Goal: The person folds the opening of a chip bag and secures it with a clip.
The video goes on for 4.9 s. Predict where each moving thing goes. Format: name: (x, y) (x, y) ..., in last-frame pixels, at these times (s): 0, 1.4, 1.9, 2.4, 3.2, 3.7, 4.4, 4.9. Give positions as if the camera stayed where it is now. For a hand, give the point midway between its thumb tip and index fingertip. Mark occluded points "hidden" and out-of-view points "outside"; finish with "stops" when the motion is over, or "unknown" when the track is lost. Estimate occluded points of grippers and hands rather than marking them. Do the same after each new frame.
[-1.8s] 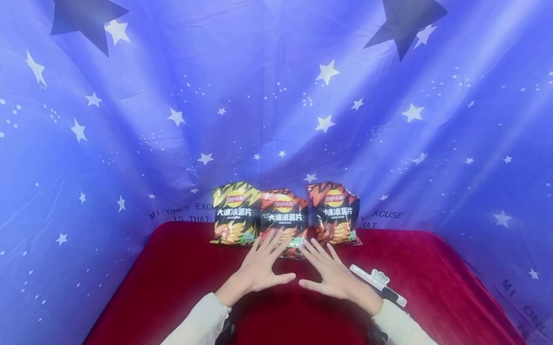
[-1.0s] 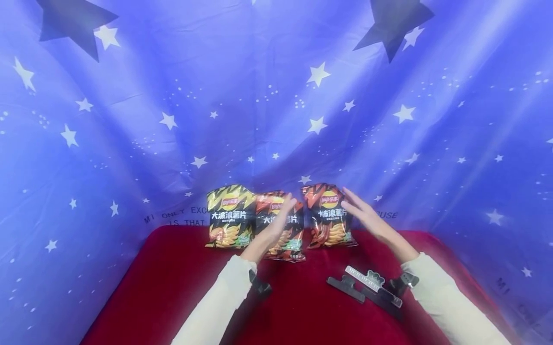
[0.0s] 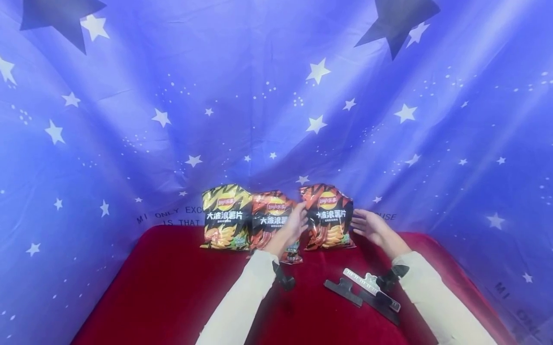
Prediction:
dark red and black chip bag: (327, 217) (323, 200) (285, 223) (270, 247) (271, 251) (271, 252) stops
left hand: (312, 204) (303, 187) (266, 210) (247, 234) (255, 233) (278, 217) (279, 219) (274, 222)
right hand: (364, 211) (364, 191) (328, 212) (309, 239) (308, 245) (307, 237) stops

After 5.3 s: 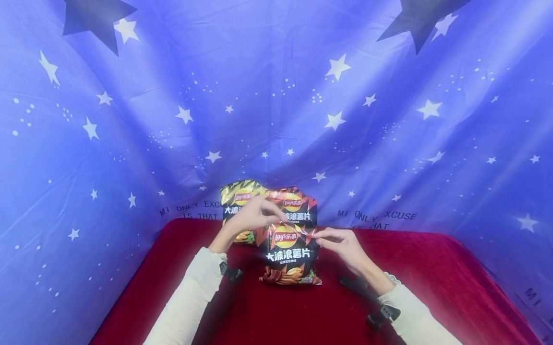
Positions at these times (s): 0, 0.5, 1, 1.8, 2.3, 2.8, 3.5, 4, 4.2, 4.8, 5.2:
right hand: (323, 239) (323, 241) (323, 241) (315, 237) (314, 237) (313, 237) (313, 238) (314, 237) (318, 230) (353, 233) (369, 260)

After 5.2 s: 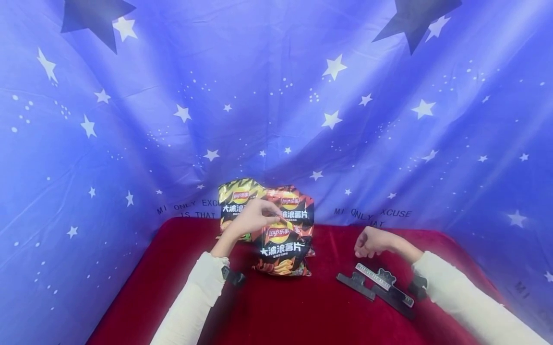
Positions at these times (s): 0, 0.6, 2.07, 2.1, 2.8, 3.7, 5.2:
black bag clip: (356, 284) (356, 284) (356, 287) (356, 287) (356, 287) (345, 266) (322, 222)
right hand: (365, 256) (364, 272) (364, 279) (364, 279) (363, 283) (353, 264) (333, 214)

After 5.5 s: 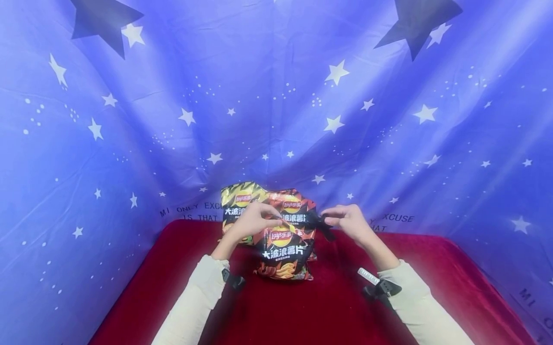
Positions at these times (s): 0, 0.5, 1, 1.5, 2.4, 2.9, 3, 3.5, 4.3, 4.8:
black bag clip: (320, 223) (315, 222) (306, 220) (297, 221) stops
right hand: (331, 217) (326, 217) (319, 218) (310, 219) (306, 218) (306, 220) stops

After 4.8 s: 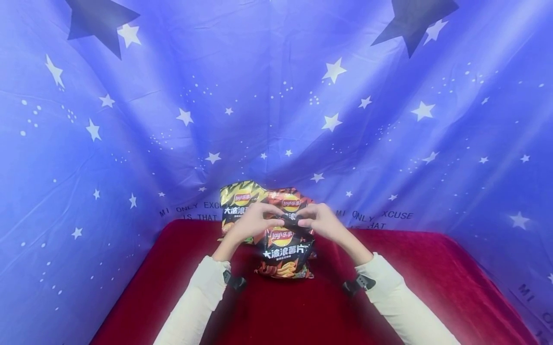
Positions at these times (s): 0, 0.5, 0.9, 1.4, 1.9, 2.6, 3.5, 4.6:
left hand: (292, 220) (290, 220) (289, 220) (289, 221) (289, 221) (277, 220) (261, 231) (266, 230)
right hand: (304, 221) (303, 221) (303, 221) (302, 223) (303, 226) (314, 239) (317, 240) (321, 241)

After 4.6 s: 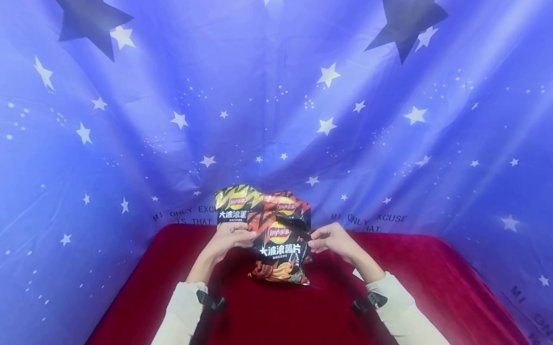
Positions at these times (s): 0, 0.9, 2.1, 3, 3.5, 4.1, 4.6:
dark red and black chip bag: (280, 248) (319, 209) (347, 215) stops
black bag clip: (296, 223) (341, 186) (365, 196) (363, 200) (363, 198) stops
left hand: (262, 233) (303, 195) (333, 204) (334, 208) (333, 208) (331, 208) (301, 200)
right hand: (316, 244) (360, 204) (386, 210) (380, 214) (380, 215) (382, 214) (374, 194)

